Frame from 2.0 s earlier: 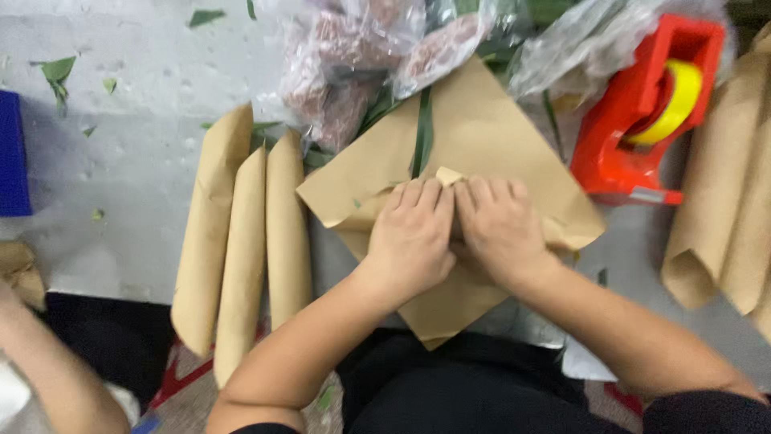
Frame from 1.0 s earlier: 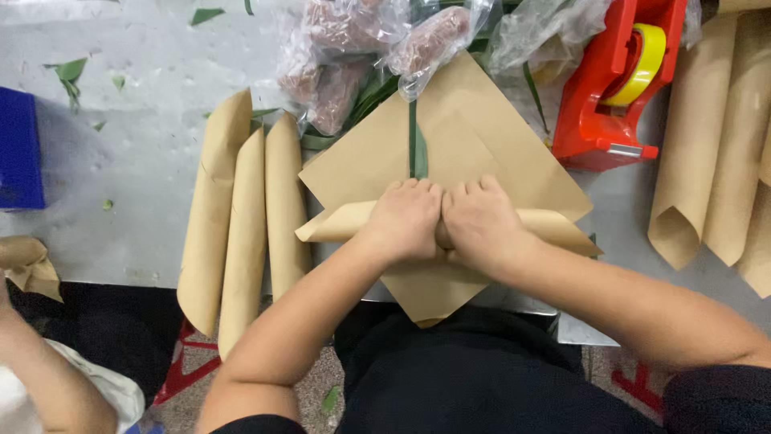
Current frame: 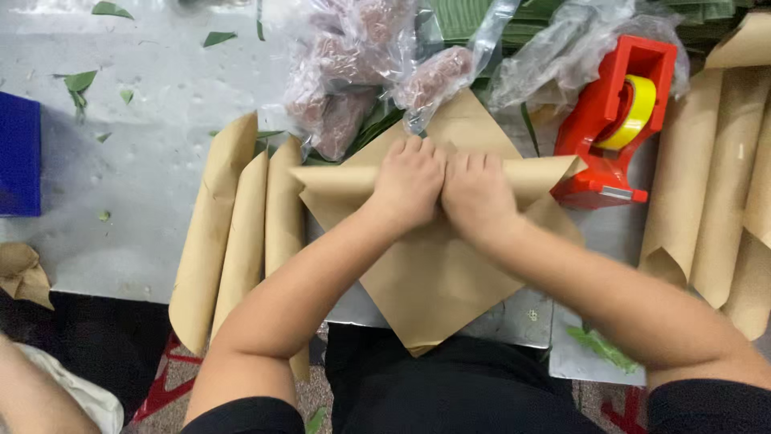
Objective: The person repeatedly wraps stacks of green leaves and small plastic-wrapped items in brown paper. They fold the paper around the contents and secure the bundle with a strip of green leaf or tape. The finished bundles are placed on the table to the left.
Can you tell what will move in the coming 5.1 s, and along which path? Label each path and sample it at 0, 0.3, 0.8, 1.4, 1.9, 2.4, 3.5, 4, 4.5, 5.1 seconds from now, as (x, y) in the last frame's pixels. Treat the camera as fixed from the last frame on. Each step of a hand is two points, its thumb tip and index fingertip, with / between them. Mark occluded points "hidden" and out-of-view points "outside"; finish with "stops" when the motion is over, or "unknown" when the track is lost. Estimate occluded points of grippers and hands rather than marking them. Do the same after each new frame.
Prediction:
brown paper wrapper: (440, 178) (449, 226) (420, 199) (447, 198) (461, 213) (408, 193) (153, 217) stops
brown paper wrapper: (436, 247) (436, 247) (436, 247) (436, 247) (436, 247) (436, 247) (436, 247) (430, 208) stops
stack of green leaves: hidden hidden hidden hidden hidden hidden hidden hidden outside (416, 157)
green leaf strip: hidden hidden (435, 276) (443, 265) (443, 287) (426, 268) hidden (728, 146) stops
piece of clear tape: hidden hidden (615, 152) (525, 238) (453, 251) hidden hidden hidden hidden hidden
left hand: (429, 188)/(431, 160) (445, 217)/(453, 193) (428, 237)/(435, 225) (456, 240)/(453, 216) (455, 236)/(445, 207) (407, 205)/(430, 203) (382, 319)/(400, 302) (394, 308)/(396, 295) (400, 208)/(416, 161) (404, 193)/(412, 171)
right hand: (451, 182)/(459, 166) (469, 244)/(479, 246) (628, 142)/(630, 156) (541, 249)/(535, 260) (460, 254)/(483, 270) (438, 260)/(453, 253) unknown

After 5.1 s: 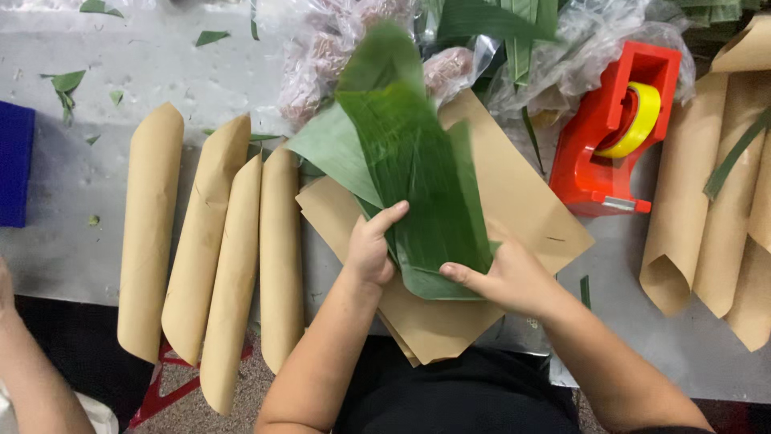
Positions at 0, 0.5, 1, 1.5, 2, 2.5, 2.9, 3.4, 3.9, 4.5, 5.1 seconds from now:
stack of green leaves: (416, 175) (399, 210) (398, 193) (468, 237) (441, 331) (427, 232) (426, 233) (425, 251) (428, 255) (436, 235) (447, 208)
plastic-wrapped meat piece: (446, 72) (446, 72) (446, 72) (446, 72) (446, 72) (446, 72) (446, 72) (446, 72) (477, 98) (395, 286) hidden
left hand: (403, 210)/(411, 188) (392, 223)/(402, 206) (390, 224)/(400, 211) (453, 316)/(463, 286) (433, 288)/(423, 228) (418, 365)/(426, 343) (394, 355)/(396, 349) (411, 316)/(438, 291) (414, 325)/(435, 299) (418, 325)/(430, 304) (444, 254)/(430, 237)
right hand: (456, 257)/(461, 211) (480, 105)/(496, 100) (548, 45)/(571, 11) (482, 236)/(474, 211) (464, 317)/(440, 271) (441, 286)/(423, 264) (430, 301)/(418, 274) (433, 287)/(437, 273) (463, 134)/(466, 99) (426, 300)/(402, 261) (454, 272)/(448, 230)

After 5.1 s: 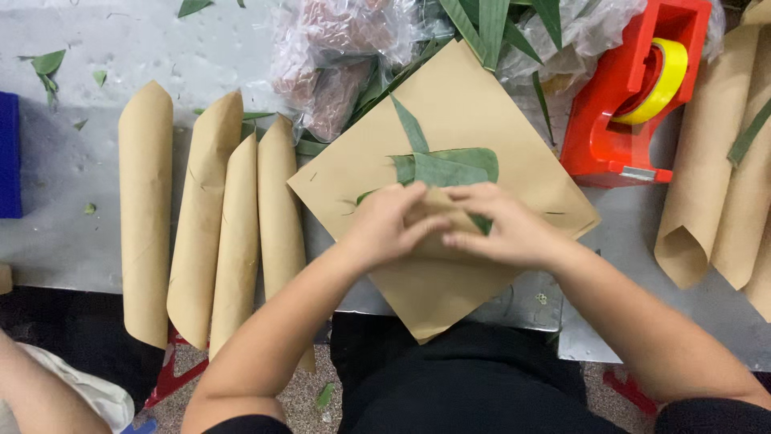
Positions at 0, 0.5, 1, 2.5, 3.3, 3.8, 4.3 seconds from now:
brown paper wrapper: (443, 193) (447, 191) (446, 203) (457, 131) (431, 201) (446, 215) (433, 226)
stack of green leaves: (443, 178) (450, 152) (449, 166) hidden hidden hidden hidden
piece of clear tape: hidden hidden hidden hidden (651, 132) (502, 268) (433, 263)
left hand: (441, 227)/(426, 209) (432, 213)/(433, 182) (426, 223)/(431, 195) (445, 130)/(451, 108) (433, 246)/(434, 214) (459, 243)/(446, 194) (412, 234)/(445, 234)
right hand: (451, 245)/(446, 201) (449, 219)/(455, 183) (444, 233)/(458, 200) (457, 167)/(484, 140) (657, 156)/(654, 171) (516, 255)/(505, 259) (436, 270)/(469, 266)

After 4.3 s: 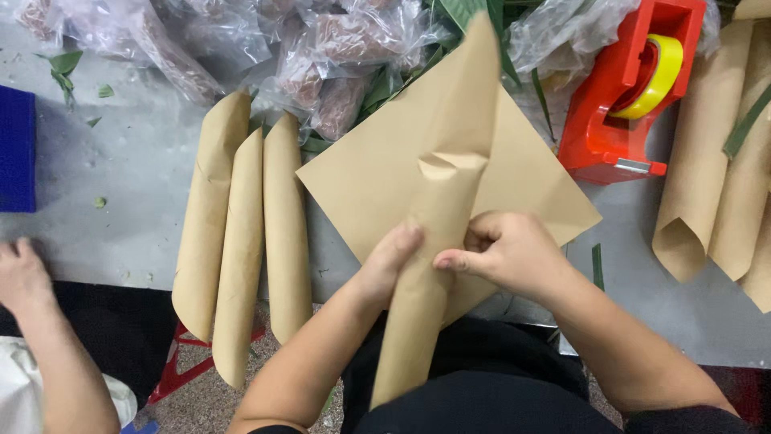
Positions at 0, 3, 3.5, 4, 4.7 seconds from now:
brown paper wrapper: (436, 223) (220, 217) stops
stack of green leaves: hidden (404, 115) (411, 128) (437, 177) (532, 183)
left hand: (416, 232)/(448, 232) (403, 138)/(418, 130) (373, 130)/(411, 128) (399, 181)/(442, 173) (424, 328)/(421, 314)
right hand: (440, 266)/(471, 263) (458, 61)/(458, 52) unknown

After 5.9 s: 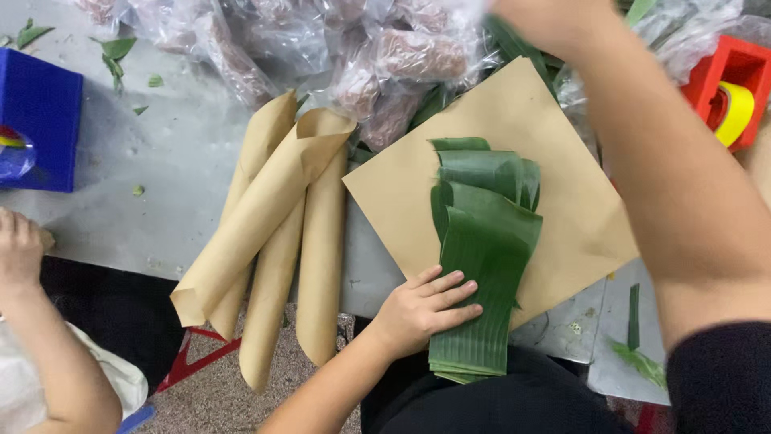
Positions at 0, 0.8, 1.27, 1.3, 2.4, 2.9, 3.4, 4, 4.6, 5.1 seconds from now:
brown paper wrapper: (492, 211) (492, 211) (493, 220) (493, 222) (498, 211) (504, 190) (511, 182) (515, 206) (498, 234) (486, 237)
stack of green leaves: (482, 253) (480, 252) (487, 208) (487, 211) (483, 161) (457, 138) hidden hidden hidden hidden
plastic-wrapped meat piece: (479, 18) (460, 269) hidden hidden hidden hidden hidden hidden hidden hidden
piece of clear tape: hidden hidden hidden hidden hidden hidden hidden hidden (696, 179) (658, 232)
left hand: (450, 317)/(475, 307) (454, 323)/(474, 312) (482, 260)/(476, 241) (484, 254)/(476, 237) (486, 219)/(496, 195) (486, 206)/(499, 169) (491, 196)/(496, 161) (501, 199)/(510, 185) (482, 296)/(480, 257) (482, 272)/(482, 240)
right hand: (487, 20)/outside (467, 293)/(469, 257) (519, 278)/(526, 210) (522, 273)/(538, 207) (502, 254)/(526, 221) (503, 228)/(533, 199) (524, 218)/(544, 185) (522, 235)/(533, 221) (712, 178)/(702, 187) (671, 237)/(655, 245)

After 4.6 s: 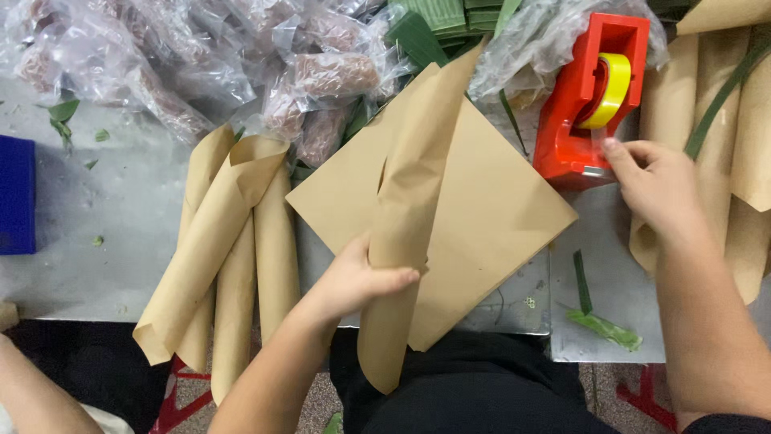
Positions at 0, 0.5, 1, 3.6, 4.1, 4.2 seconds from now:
brown paper wrapper: (407, 217) (404, 223) (406, 231) (83, 265) stops
stack of green leaves: hidden hidden hidden hidden (460, 222) (471, 211)
piece of clear tape: (600, 142) (584, 196) (473, 278) hidden hidden hidden
left hand: (415, 279)/(416, 245) (419, 258)/(422, 230) (430, 269)/(410, 210) (392, 202)/(403, 184) (448, 273)/(454, 244) (455, 276)/(464, 258)
right hand: (610, 139)/(608, 148) (595, 198)/(584, 209) (475, 270)/(474, 276) unknown

